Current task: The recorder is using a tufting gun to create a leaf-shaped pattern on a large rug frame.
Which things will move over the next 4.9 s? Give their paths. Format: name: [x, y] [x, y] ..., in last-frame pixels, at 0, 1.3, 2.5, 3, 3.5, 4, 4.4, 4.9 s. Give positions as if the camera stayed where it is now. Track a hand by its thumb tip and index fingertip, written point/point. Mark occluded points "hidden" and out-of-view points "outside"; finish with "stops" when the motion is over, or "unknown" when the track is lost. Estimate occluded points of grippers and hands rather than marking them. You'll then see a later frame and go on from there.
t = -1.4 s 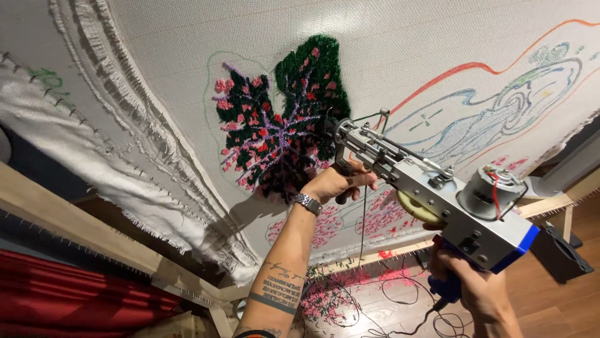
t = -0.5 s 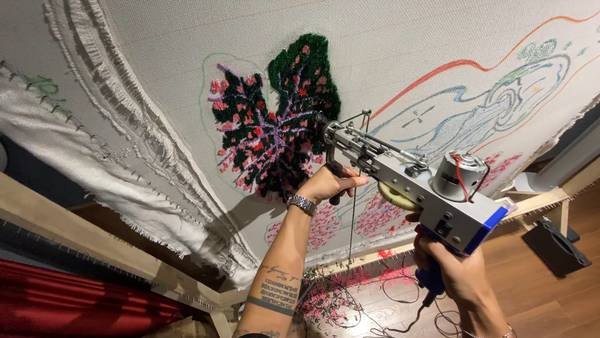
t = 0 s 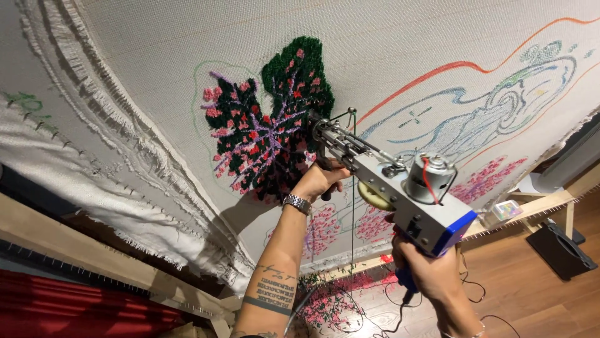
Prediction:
silver and blue tufting gun: [394, 191] [397, 189] [452, 220] [438, 217] [427, 211] [427, 200] [418, 192] [383, 186]
dark green yarn strand: [353, 207] [336, 192] [354, 241] [354, 241] [354, 241] [333, 228] [335, 221] [338, 211]
left hand: [350, 173]/[349, 175] [350, 173]/[351, 169] [304, 125]/[301, 120] [300, 136]/[297, 136] [351, 190]/[346, 187] [370, 185]/[366, 188] [366, 180]/[362, 181] [348, 165]/[345, 167]
right hand: [403, 243]/[400, 230] [405, 244]/[404, 233] [455, 285]/[453, 266] [447, 283]/[445, 264] [439, 276]/[437, 262] [436, 260]/[433, 248] [424, 250]/[419, 231] [388, 239]/[395, 228]

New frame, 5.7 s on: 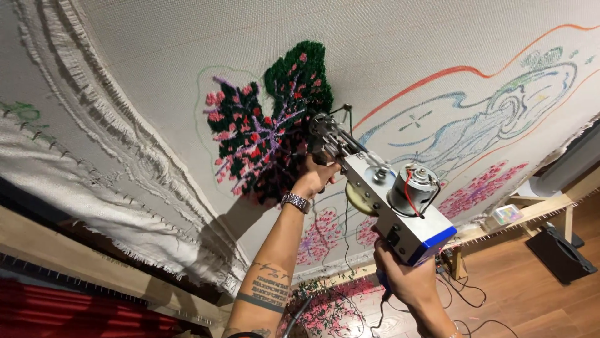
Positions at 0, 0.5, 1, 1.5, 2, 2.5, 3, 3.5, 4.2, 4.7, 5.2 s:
silver and blue tufting gun: [382, 192] [415, 199] [437, 213] [425, 206] [395, 195] [386, 191] [391, 193] [432, 203] [430, 207] [421, 201] [394, 193]
dark green yarn strand: [346, 216] [335, 235] [344, 278] [343, 261] [347, 222] [349, 209] [358, 222] [347, 241] [355, 250] [356, 237] [360, 209]
left hand: [343, 164]/[341, 157] [356, 177]/[359, 177] [372, 194]/[372, 196] [368, 195]/[370, 192] [354, 174]/[353, 177] [345, 165]/[339, 164] [345, 165]/[324, 160] [361, 189]/[367, 183] [368, 196]/[366, 197] [364, 192]/[361, 192] [350, 173]/[348, 173]
right hand: [379, 249]/[381, 235] [417, 256]/[413, 234] [449, 276]/[446, 257] [438, 264]/[429, 245] [404, 250]/[410, 233] [388, 249]/[391, 235] [391, 249]/[391, 236] [444, 265]/[441, 247] [443, 266]/[435, 242] [433, 259]/[427, 238] [402, 247]/[407, 232]

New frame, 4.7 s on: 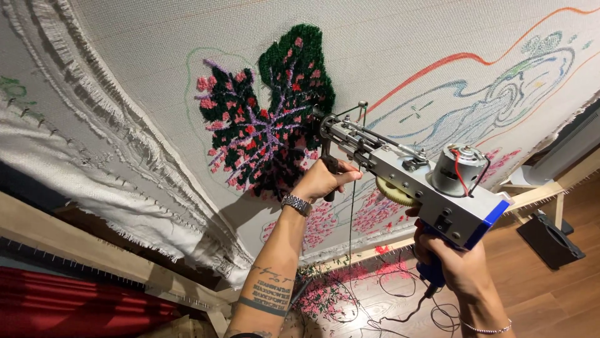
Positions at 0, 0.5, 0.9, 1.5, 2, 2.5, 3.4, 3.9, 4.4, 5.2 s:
silver and blue tufting gun: [414, 183] [388, 176] [385, 172] [399, 177] [439, 200] [423, 187] [388, 176] [389, 179] [410, 178] [440, 196]
dark green yarn strand: [352, 207] [351, 198] [349, 196] [356, 197] [363, 214] [361, 213] [355, 201] [355, 206] [372, 200] [367, 213]
left hand: [358, 175]/[355, 176] [345, 157]/[342, 158] [344, 150]/[344, 144] [350, 158]/[351, 158] [371, 179]/[371, 182] [366, 179]/[365, 180] [346, 155]/[341, 161] [347, 155]/[318, 151] [357, 164]/[359, 159] [376, 177]/[373, 177]
right hand: [425, 238]/[419, 219] [395, 227]/[400, 213] [388, 226]/[388, 213] [403, 229]/[402, 215] [449, 260]/[447, 242] [437, 245]/[430, 228] [398, 229]/[402, 219] [398, 231]/[397, 215] [419, 229]/[414, 210] [451, 256]/[438, 229]

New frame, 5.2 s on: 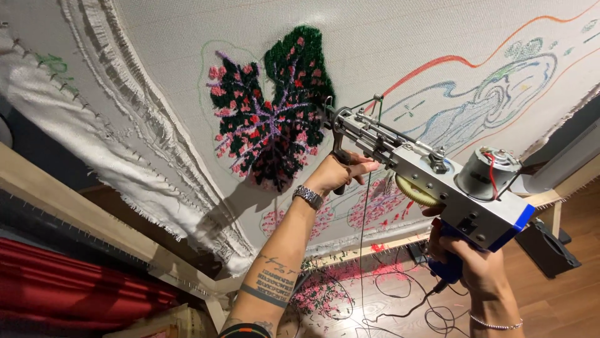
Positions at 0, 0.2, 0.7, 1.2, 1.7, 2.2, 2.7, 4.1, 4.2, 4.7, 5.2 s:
silver and blue tufting gun: [435, 185] [427, 182] [420, 175] [387, 167] [386, 168] [390, 172] [420, 179] [398, 171] [390, 171] [384, 169] [400, 171]
dark green yarn strand: [366, 202] [365, 205] [362, 204] [355, 195] [352, 193] [362, 197] [367, 198] [361, 194] [356, 194] [366, 200] [368, 198]
left hand: [376, 167]/[372, 168] [373, 171]/[369, 173] [368, 170]/[365, 174] [352, 150]/[351, 155] [345, 147]/[345, 148] [346, 146]/[348, 147] [368, 163]/[369, 165] [355, 155]/[352, 158] [350, 152]/[345, 160] [345, 148]/[346, 146] [356, 153]/[353, 156]
right hand: [443, 240]/[432, 216] [438, 238]/[429, 214] [432, 227]/[426, 213] [396, 218]/[399, 212] [386, 215]/[381, 206] [391, 218]/[387, 209] [428, 235]/[420, 212] [404, 220]/[399, 210] [397, 219]/[397, 217] [389, 220]/[390, 212] [407, 223]/[407, 216]

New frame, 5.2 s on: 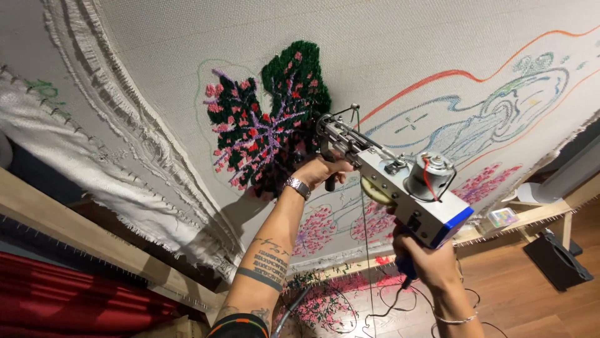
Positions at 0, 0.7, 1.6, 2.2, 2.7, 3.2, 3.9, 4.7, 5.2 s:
silver and blue tufting gun: [396, 185] [433, 207] [397, 239] [407, 233] [423, 249] [400, 241] [343, 223] [338, 248] [334, 249]
dark green yarn strand: [364, 211] [364, 235] [337, 291] [355, 302] [368, 302] [398, 275] [476, 319] [438, 278] [407, 246]
left hand: [351, 166]/[348, 169] [369, 198]/[372, 198] [335, 241]/[332, 253] [349, 246]/[344, 256] [357, 248]/[351, 251] [339, 239]/[335, 242] [297, 234]/[297, 236] [300, 246]/[296, 251] [297, 244]/[293, 256]
right hand: [402, 238]/[402, 231] [455, 269]/[450, 254] [462, 291]/[433, 263] [444, 263]/[419, 257] [363, 308]/[361, 302] [415, 303]/[434, 315] outside unknown

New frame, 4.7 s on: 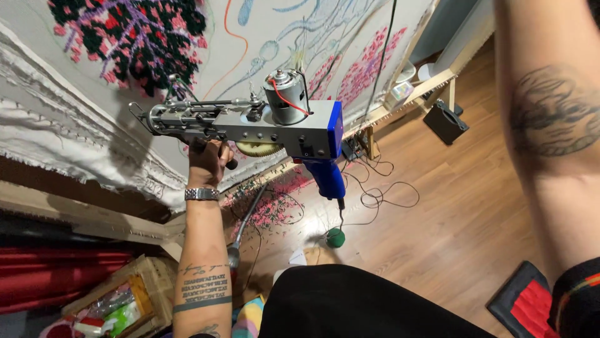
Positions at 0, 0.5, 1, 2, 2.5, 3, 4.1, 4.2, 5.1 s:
silver and blue tufting gun: [258, 130] [260, 139] [293, 181] [144, 187] [141, 202] [204, 193] [278, 191] [281, 194] [274, 161]
dark green yarn strand: [356, 141] [320, 111] [316, 143] [389, 161] [221, 137] [244, 147] [277, 145] [280, 144] [329, 159]
left hand: [219, 137]/[216, 141] [221, 143]/[221, 155] [272, 130]/[293, 127] [141, 135]/[168, 130] [167, 137]/[188, 138] [213, 136]/[232, 136] [262, 140]/[268, 134] [268, 142]/[275, 137] [232, 132]/[253, 125]

